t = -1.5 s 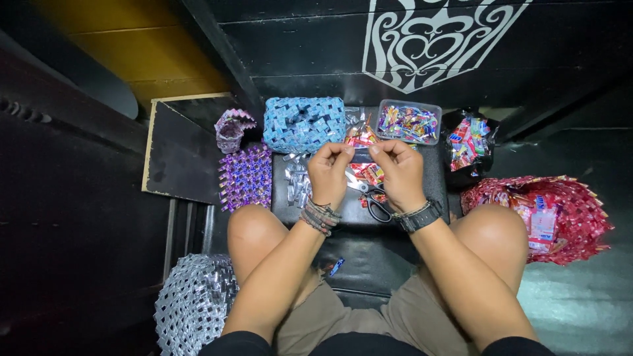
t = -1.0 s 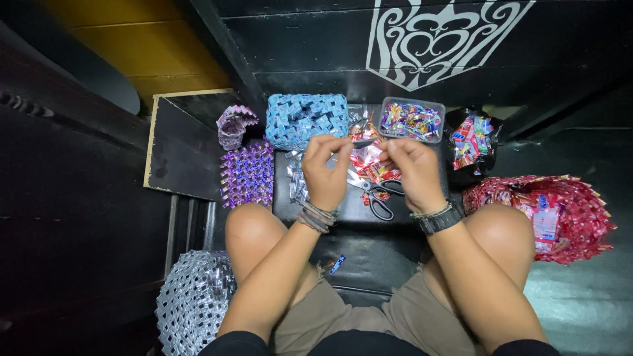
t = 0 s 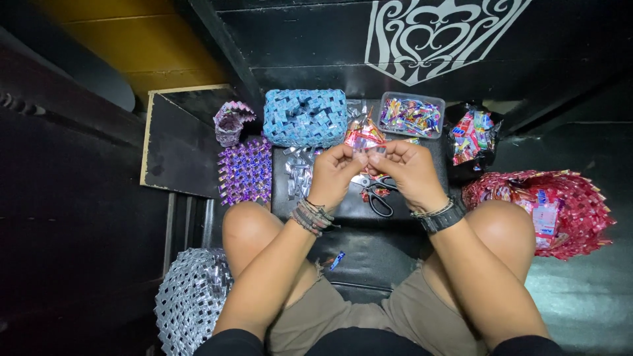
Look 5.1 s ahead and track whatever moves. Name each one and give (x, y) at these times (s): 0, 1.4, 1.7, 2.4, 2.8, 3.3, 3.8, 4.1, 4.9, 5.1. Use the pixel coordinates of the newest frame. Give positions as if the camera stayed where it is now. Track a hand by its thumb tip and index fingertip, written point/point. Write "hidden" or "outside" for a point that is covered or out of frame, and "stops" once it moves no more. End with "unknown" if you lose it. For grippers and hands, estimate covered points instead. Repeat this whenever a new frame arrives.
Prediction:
small silver foil wrapper strip: (367, 151) (373, 167) (372, 174) (374, 169) (370, 158) (368, 163) (369, 162) (370, 158) stops
left hand: (367, 157)/(361, 157) (357, 170)/(365, 165) (369, 164)/(374, 178) (368, 169)/(370, 184) (368, 166)/(367, 176) (367, 153)/(377, 177) (368, 159)/(371, 178) (364, 157)/(366, 178) (359, 154)/(364, 174) (358, 145)/(374, 166)
right hand: (370, 158)/(372, 154) (391, 166)/(385, 160) (389, 170)/(381, 168) (390, 167)/(380, 166) (383, 155)/(374, 152) (372, 158)/(371, 158) (372, 158)/(372, 157) (375, 152)/(375, 157) (380, 151)/(380, 155) (383, 151)/(383, 155)

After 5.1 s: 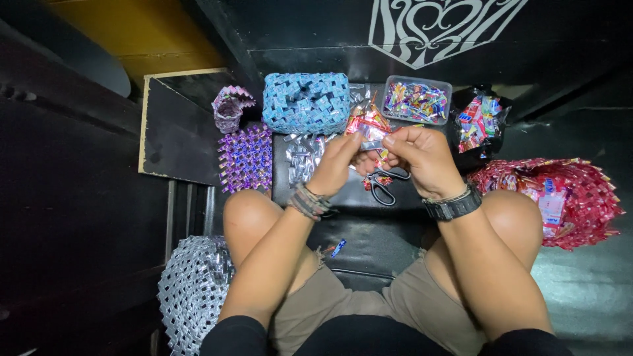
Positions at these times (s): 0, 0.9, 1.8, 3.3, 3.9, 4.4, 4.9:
small silver foil wrapper strip: (372, 142) (375, 139) (372, 137) (390, 155) (385, 160) (386, 150) (380, 153)
left hand: (360, 133)/(376, 155) (371, 138)/(376, 146) (358, 145)/(369, 145) (388, 162)/(390, 172) (381, 151)/(397, 177) (384, 156)/(389, 179) (375, 157)/(384, 176)
right hand: (386, 139)/(386, 143) (389, 131)/(385, 139) (439, 107)/(428, 116) (395, 133)/(402, 158) (389, 136)/(398, 160) (393, 134)/(400, 158) (384, 139)/(386, 154)

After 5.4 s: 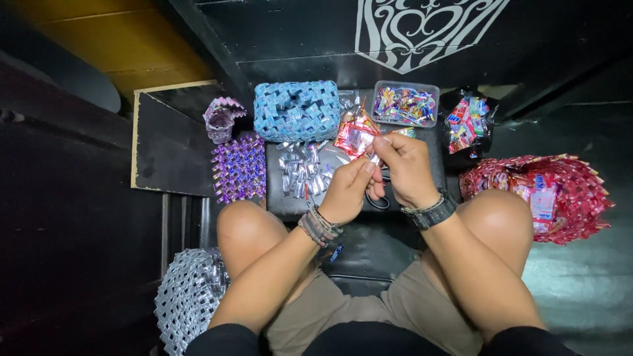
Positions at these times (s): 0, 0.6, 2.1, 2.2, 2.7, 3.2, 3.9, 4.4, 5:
left hand: (371, 162)/(381, 180) (367, 164)/(383, 177) (370, 158)/(388, 176) (373, 159)/(386, 178) (379, 169)/(383, 183) (371, 156)/(387, 180) (376, 169)/(382, 185) (374, 172)/(379, 185) (375, 181)/(380, 192)
right hand: (378, 137)/(373, 150) (382, 132)/(375, 149) (370, 149)/(377, 157) (368, 152)/(374, 159) (381, 137)/(383, 157) (384, 135)/(382, 158) (383, 134)/(387, 162) (369, 146)/(379, 162) (379, 139)/(386, 163)

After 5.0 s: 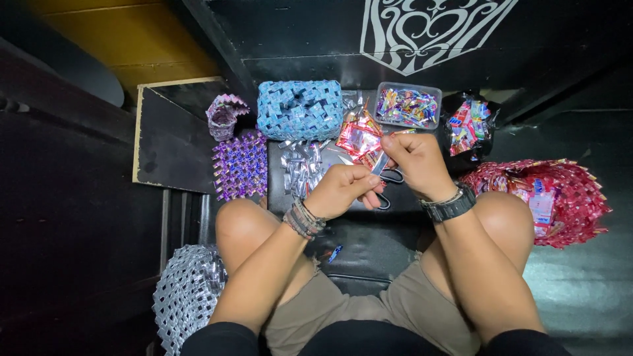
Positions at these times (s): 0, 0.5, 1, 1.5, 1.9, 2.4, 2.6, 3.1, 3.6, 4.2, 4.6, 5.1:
small silver foil wrapper strip: (380, 163) (389, 148) (368, 151) (369, 145) (368, 145) (367, 147) (363, 146) (355, 145) (356, 147) (361, 153) (359, 154) (361, 159)
left hand: (378, 180)/(382, 192) (378, 167)/(371, 142) (357, 148)/(359, 143) (369, 155)/(365, 131) (368, 154)/(365, 133) (365, 154)/(364, 132) (357, 150)/(359, 135) (347, 143)/(354, 148) (344, 144)/(351, 148) (351, 152)/(360, 141) (340, 148)/(347, 148) (348, 153)/(351, 157)
right hand: (383, 138)/(389, 162) (402, 121)/(396, 150) (378, 147)/(375, 136) (387, 143)/(385, 134) (385, 145)/(381, 140) (383, 144)/(378, 136) (379, 148)/(374, 139) (368, 153)/(368, 146) (363, 157)/(365, 154) (371, 160)/(374, 160) (361, 178)/(366, 165) (352, 188)/(363, 171)

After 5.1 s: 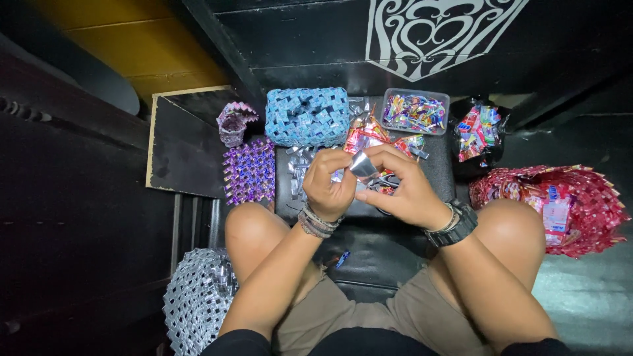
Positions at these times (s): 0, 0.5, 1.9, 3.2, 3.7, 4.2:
small silver foil wrapper strip: (362, 165) (371, 166) (396, 207) (393, 258) (391, 228) (379, 163)
left hand: (349, 159)/(352, 163) (361, 157)/(360, 163) (372, 216)/(384, 203) (380, 269)/(358, 255) (380, 230)/(366, 236) (378, 170)/(377, 155)
right hand: (353, 194)/(364, 177) (369, 171)/(385, 171) (405, 209)/(413, 210) (406, 278)/(424, 269) (401, 232)/(423, 237) (389, 161)/(408, 147)

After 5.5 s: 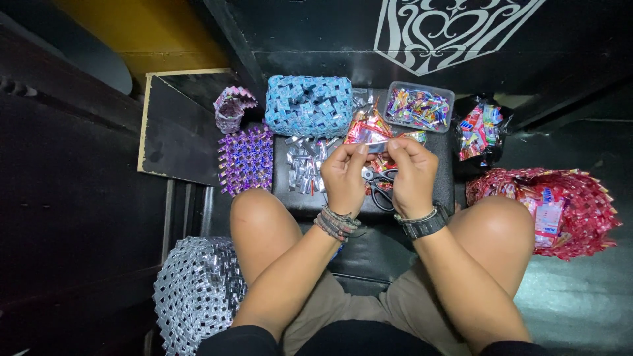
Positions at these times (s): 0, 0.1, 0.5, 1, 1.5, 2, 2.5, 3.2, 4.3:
small silver foil wrapper strip: (376, 147) (376, 148) (371, 140) (382, 143) (380, 157) (381, 164) stops
left hand: (363, 146)/(368, 148) (363, 146)/(368, 149) (368, 146)/(366, 139) (374, 152)/(368, 126) (374, 161)/(374, 149) (374, 165)/(379, 156) (372, 166)/(376, 162) (374, 164)/(376, 161) (379, 166)/(381, 167)
right hand: (392, 141)/(385, 148) (392, 140)/(384, 148) (376, 156)/(384, 135) (397, 151)/(395, 140) (385, 165)/(385, 151) (387, 166)/(389, 158) (390, 165)/(391, 159) (392, 162)/(389, 159) (389, 167)/(389, 167)

